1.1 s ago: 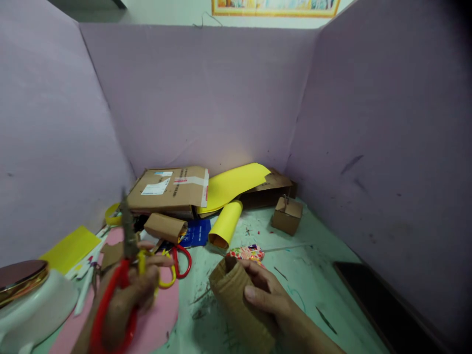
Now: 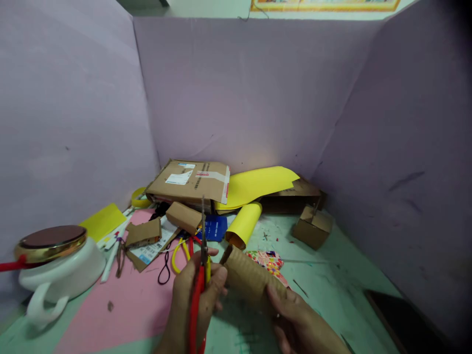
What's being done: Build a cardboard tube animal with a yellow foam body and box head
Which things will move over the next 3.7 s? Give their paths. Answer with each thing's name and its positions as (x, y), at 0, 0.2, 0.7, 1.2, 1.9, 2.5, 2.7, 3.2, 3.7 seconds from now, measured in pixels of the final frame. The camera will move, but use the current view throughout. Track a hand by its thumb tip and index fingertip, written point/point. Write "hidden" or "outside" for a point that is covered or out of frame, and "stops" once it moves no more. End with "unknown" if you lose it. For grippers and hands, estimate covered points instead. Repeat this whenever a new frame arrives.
large red and yellow scissors: (204, 263) (192, 265) (214, 275) (214, 277) (214, 280) (216, 280) (214, 279) (217, 280) (217, 282)
ribbed cardboard tube: (253, 281) (261, 267) (269, 262) stops
left hand: (223, 264)/(214, 253) (206, 263)/(202, 245) (202, 278)/(220, 253) (197, 278)/(217, 254) (195, 282)/(217, 258) (200, 287)/(219, 259) (197, 287)/(218, 259) (201, 287)/(219, 260) (206, 289)/(222, 265)
right hand: (262, 277)/(248, 283) (277, 267)/(264, 270) (288, 266)/(271, 264) (285, 267)/(266, 261) (286, 271)/(271, 265) (286, 269)/(273, 272) (286, 269)/(269, 273) (282, 274)/(269, 276) (282, 274)/(270, 278)

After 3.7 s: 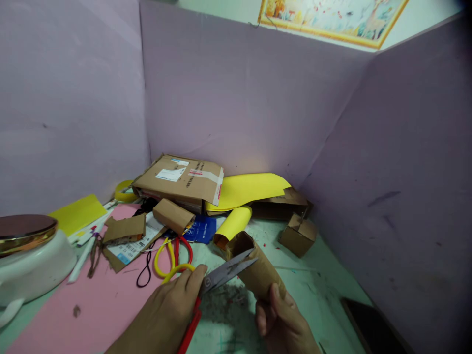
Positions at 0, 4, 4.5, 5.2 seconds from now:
large red and yellow scissors: (203, 286) (207, 297) (200, 289) (204, 289)
ribbed cardboard tube: (257, 268) hidden (267, 273) (260, 272)
left hand: (191, 294)/(209, 268) (186, 312)/(213, 282) (186, 304)/(210, 283) (187, 300)/(209, 268)

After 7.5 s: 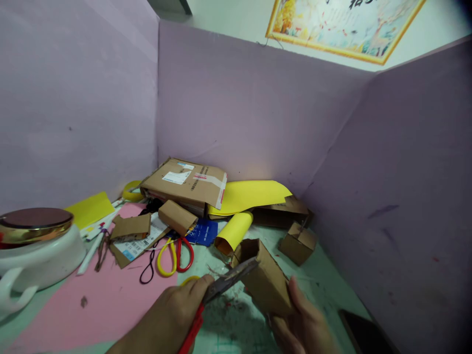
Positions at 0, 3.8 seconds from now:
right hand: (286, 277)/(264, 284) (282, 286)/(257, 281)

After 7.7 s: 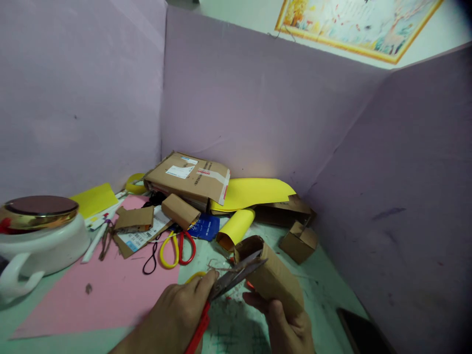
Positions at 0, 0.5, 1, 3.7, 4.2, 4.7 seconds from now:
large red and yellow scissors: (212, 293) (213, 292) (204, 279) (210, 284) (212, 285) (152, 231)
ribbed cardboard tube: (271, 276) (273, 276) (269, 280) hidden (267, 280) (262, 285)
left hand: (192, 313)/(219, 273) (195, 309)/(218, 284) (194, 287)/(210, 278) (192, 296)/(216, 271) (201, 297)/(216, 287) (150, 237)/(150, 237)
right hand: (269, 298)/(248, 300) (269, 296)/(253, 291) (286, 293)/(259, 287) unknown

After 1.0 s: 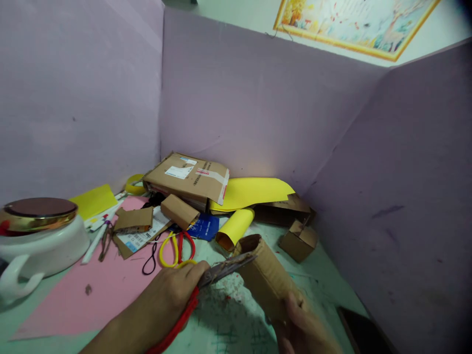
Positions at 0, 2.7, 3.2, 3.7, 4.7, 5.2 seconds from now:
large red and yellow scissors: (204, 279) (209, 284) (212, 285) (151, 232) (148, 234) (148, 234)
left hand: (194, 287)/(209, 278) (191, 296)/(215, 271) (200, 297)/(216, 287) (150, 238)/(149, 237) unknown

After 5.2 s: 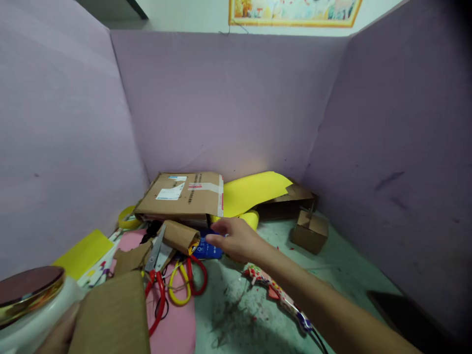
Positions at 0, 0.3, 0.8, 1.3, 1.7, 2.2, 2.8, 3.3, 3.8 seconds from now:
ribbed cardboard tube: hidden hidden (206, 318) (245, 344) (239, 341) (236, 340) (240, 339) (193, 283) (182, 252)
smooth cardboard tube: (181, 237) (177, 233) (255, 312) (278, 335) (281, 336) (279, 336) (279, 337) (317, 309) (326, 253)
right hand: (207, 238)/(209, 234) (168, 253)/(175, 230) (267, 351)/(251, 272) outside/(277, 307) outside/(272, 305) outside/(273, 308) outside/(272, 309) (310, 339)/(308, 282) (326, 263)/(323, 247)

